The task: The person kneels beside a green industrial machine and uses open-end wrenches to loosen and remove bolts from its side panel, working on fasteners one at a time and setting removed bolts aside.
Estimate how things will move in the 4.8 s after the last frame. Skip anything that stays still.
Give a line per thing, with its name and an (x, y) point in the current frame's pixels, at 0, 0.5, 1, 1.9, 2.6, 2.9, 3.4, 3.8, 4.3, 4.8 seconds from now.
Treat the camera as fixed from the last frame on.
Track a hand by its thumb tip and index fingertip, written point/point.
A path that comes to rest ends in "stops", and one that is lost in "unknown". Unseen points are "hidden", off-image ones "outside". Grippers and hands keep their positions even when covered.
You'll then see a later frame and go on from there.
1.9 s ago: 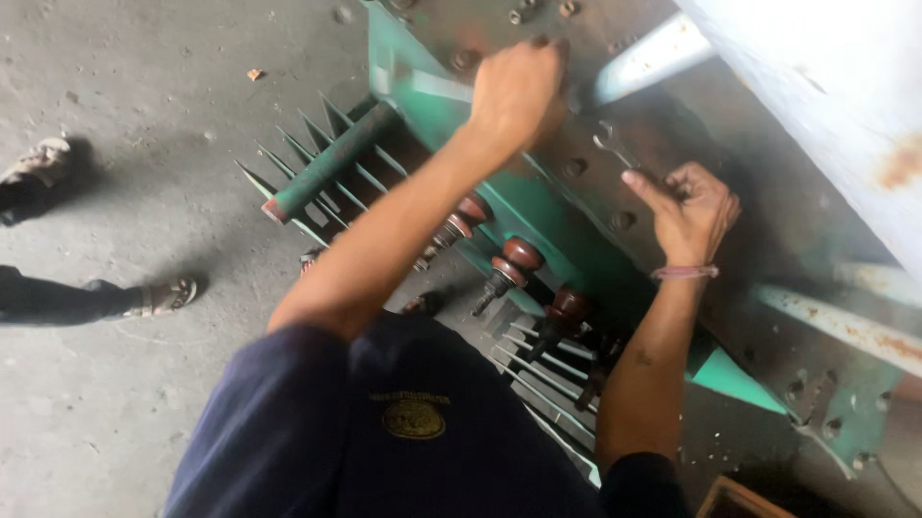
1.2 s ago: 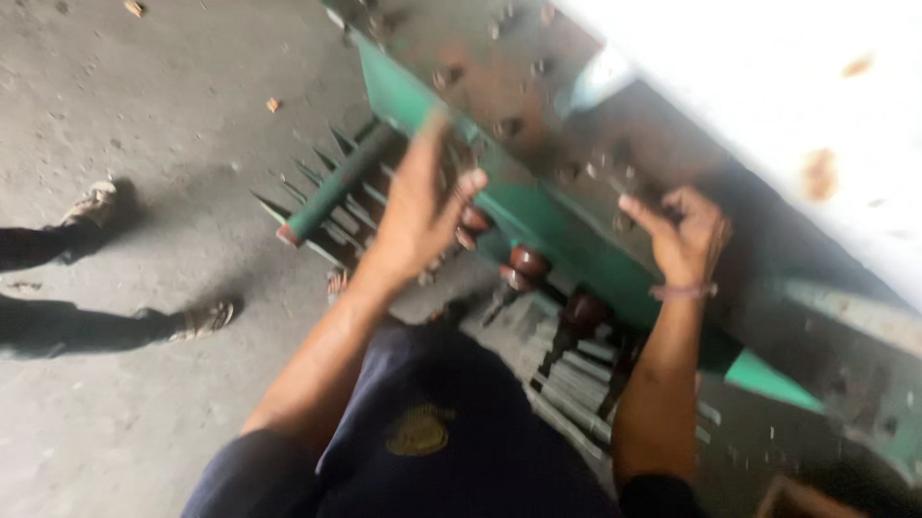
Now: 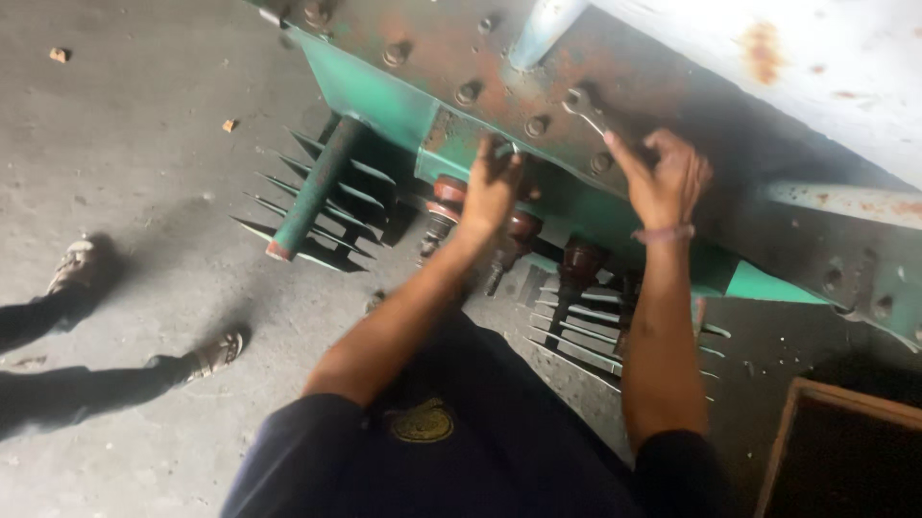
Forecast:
steel open-end wrench: (598, 122) (575, 169) (560, 166) (581, 148) (589, 155) (615, 158) (642, 113) (605, 60) (608, 80) (623, 106)
long steel open-end wrench: (504, 161) (552, 197) (528, 233) hidden hidden hidden (539, 194) (536, 199) (532, 206) (581, 194)
left hand: (519, 157)/(513, 140) (548, 167)/(535, 143) (552, 158)/(537, 132) (549, 120)/(539, 110) (575, 141)/(553, 125) (581, 105)/(540, 129) (576, 95)/(553, 125) (537, 121)/(554, 125) (537, 151)/(540, 128) (563, 150)/(553, 128)
right hand: (607, 140)/(642, 154) (580, 201)/(601, 204) (553, 205)/(574, 197) (570, 189)/(600, 192) (586, 181)/(602, 217) (631, 186)/(637, 206) (650, 128)/(677, 123) (619, 73)/(644, 31) (618, 98)/(651, 53) (636, 99)/(680, 87)

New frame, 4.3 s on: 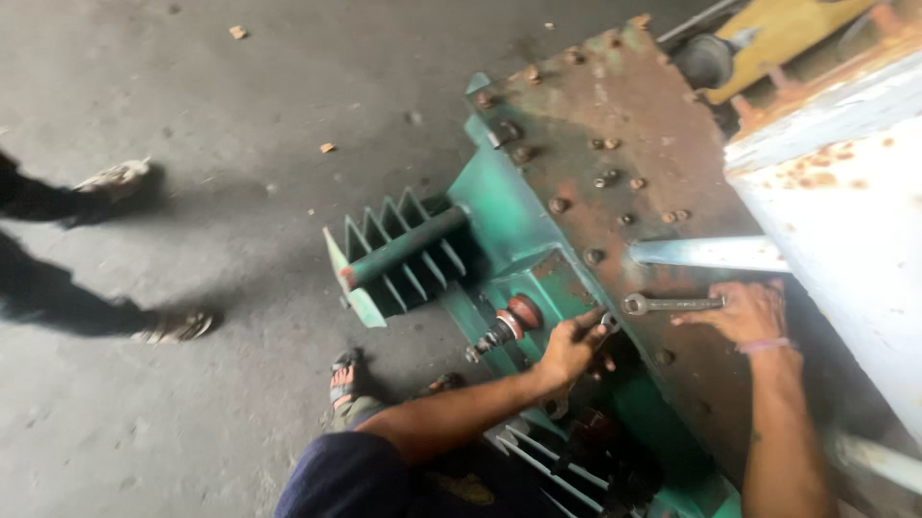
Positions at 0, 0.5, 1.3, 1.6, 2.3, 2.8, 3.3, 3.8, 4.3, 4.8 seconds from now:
steel open-end wrench: (674, 304) (672, 326) (662, 308) (660, 309) (663, 307) stops
long steel open-end wrench: (579, 368) (621, 380) hidden hidden (607, 349) (603, 352) (602, 344) (599, 349) (599, 345) (594, 351)
left hand: (606, 329)/(613, 312) (622, 337)/(618, 315) (609, 301)/(616, 304) (610, 315)/(615, 301) (615, 299)/(617, 307) stops
right hand: (678, 322)/(713, 303) (688, 328)/(721, 336) (680, 305)/(700, 326) (676, 301)/(699, 316) (682, 300)/(699, 317) (683, 300)/(703, 319) (685, 299)/(700, 320) (685, 299)/(702, 318) stops

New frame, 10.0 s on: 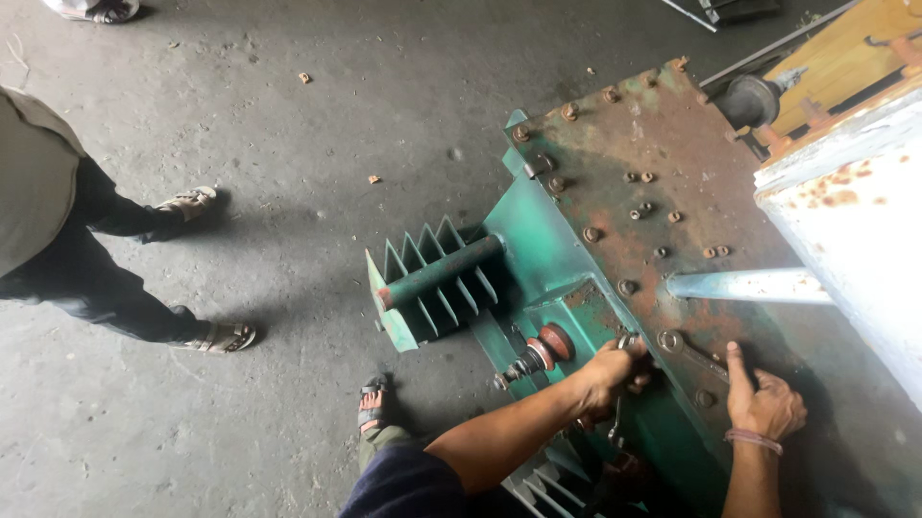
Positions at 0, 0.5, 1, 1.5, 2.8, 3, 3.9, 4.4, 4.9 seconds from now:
steel open-end wrench: (702, 360) (703, 359) (702, 354) (760, 393) (735, 414) (741, 405) (715, 356) (708, 347) (708, 351)
long steel open-end wrench: (621, 394) (633, 398) (623, 393) (659, 416) (648, 442) (651, 427) (633, 396) stops
left hand: (646, 338)/(654, 352) (647, 335)/(654, 352) (647, 330)/(652, 351) (675, 362)/(686, 384) (670, 376)/(682, 399) (672, 362)/(682, 381) (649, 320)/(661, 347) (650, 319)/(658, 343) (645, 320)/(652, 343)
right hand: (731, 348)/(753, 372) (730, 349)/(754, 371) (728, 346)/(753, 371) (784, 377)/(792, 411) (773, 399)/(778, 433) (771, 387)/(778, 419) (739, 345)/(766, 365) (734, 336)/(759, 359) (736, 340)/(757, 361)

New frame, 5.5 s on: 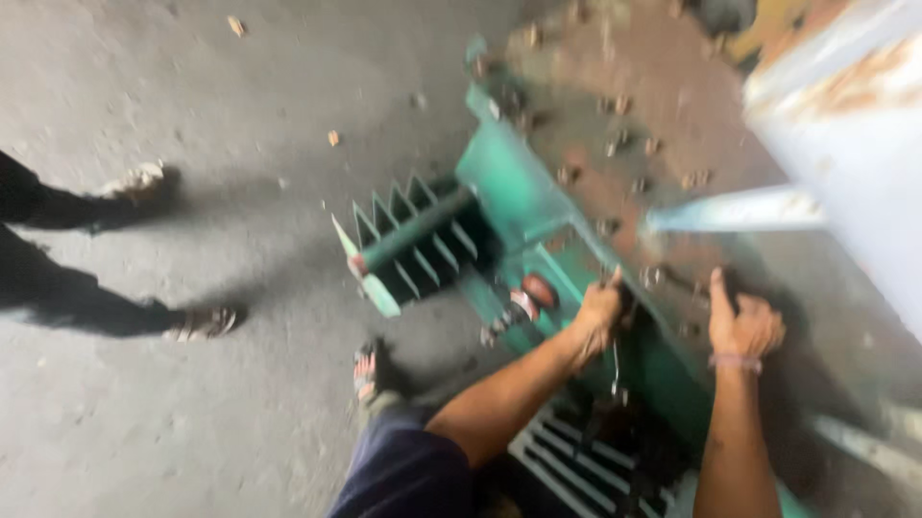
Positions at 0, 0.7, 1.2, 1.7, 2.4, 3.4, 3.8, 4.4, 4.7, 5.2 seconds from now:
steel open-end wrench: (686, 288) (684, 280) (681, 278) (681, 280) (681, 278) (657, 284) (650, 282) (647, 286) (738, 328) (726, 440)
long steel open-end wrench: (615, 345) (618, 347) (609, 339) (609, 340) (617, 337) (533, 271) (535, 210) (521, 400) (557, 404) (624, 391)
left hand: (623, 267)/(633, 285) (621, 263)/(633, 282) (621, 259)/(631, 273) (618, 263)/(629, 280) (615, 256)/(631, 274) (607, 255)/(603, 240) (595, 184)/(610, 162) (550, 340)/(564, 365) (588, 363)/(593, 366) (631, 342)/(629, 317)
right hand: (715, 274)/(734, 294) (709, 265)/(733, 281) (705, 264)/(730, 278) (706, 263)/(732, 281) (707, 264)/(727, 286) (692, 272)/(715, 292) (683, 272)/(706, 292) (677, 310)/(714, 318) (761, 370)/(774, 394) (735, 471)/(732, 504)

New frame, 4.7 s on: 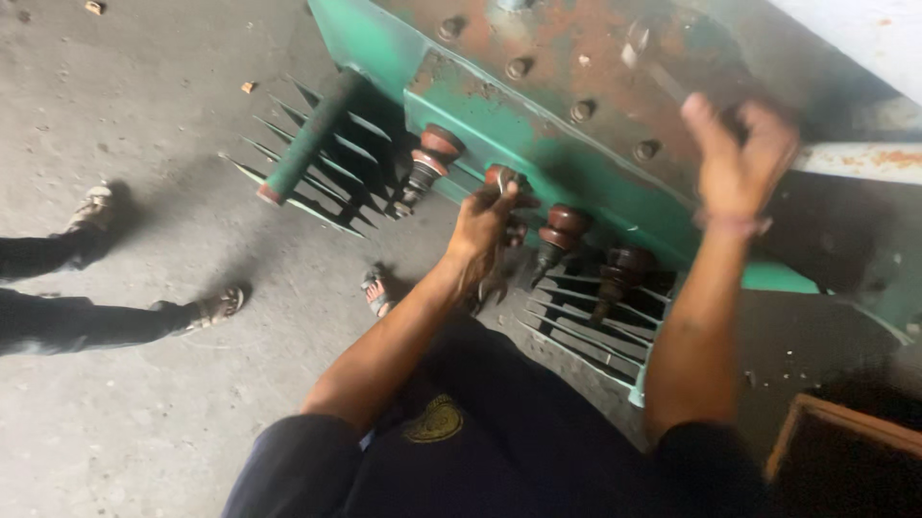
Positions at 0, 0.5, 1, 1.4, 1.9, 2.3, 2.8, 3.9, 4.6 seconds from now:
steel open-end wrench: (664, 81) (685, 211) (665, 235) (646, 237) (612, 194) (598, 198) (607, 198) (566, 33) (631, 131)
long steel open-end wrench: (498, 242) (575, 206) (578, 205) (565, 207) (575, 216) (572, 230) (568, 243) (542, 219) (566, 211)
left hand: (513, 187)/(526, 190) (563, 151)/(558, 127) (565, 151)/(565, 131) (571, 146)/(582, 138) (585, 167)/(586, 146) (620, 156)/(615, 158) (618, 149)/(614, 156) (584, 162)/(591, 153) (577, 159)/(579, 154)
right hand: (697, 116)/(723, 140) (697, 238)/(705, 272) (677, 262)/(683, 286) (654, 260)/(666, 282) (607, 220)/(629, 255) (562, 218)/(590, 243) (615, 211)/(626, 227) (544, 23)/(568, 25) (713, 65)/(728, 81)

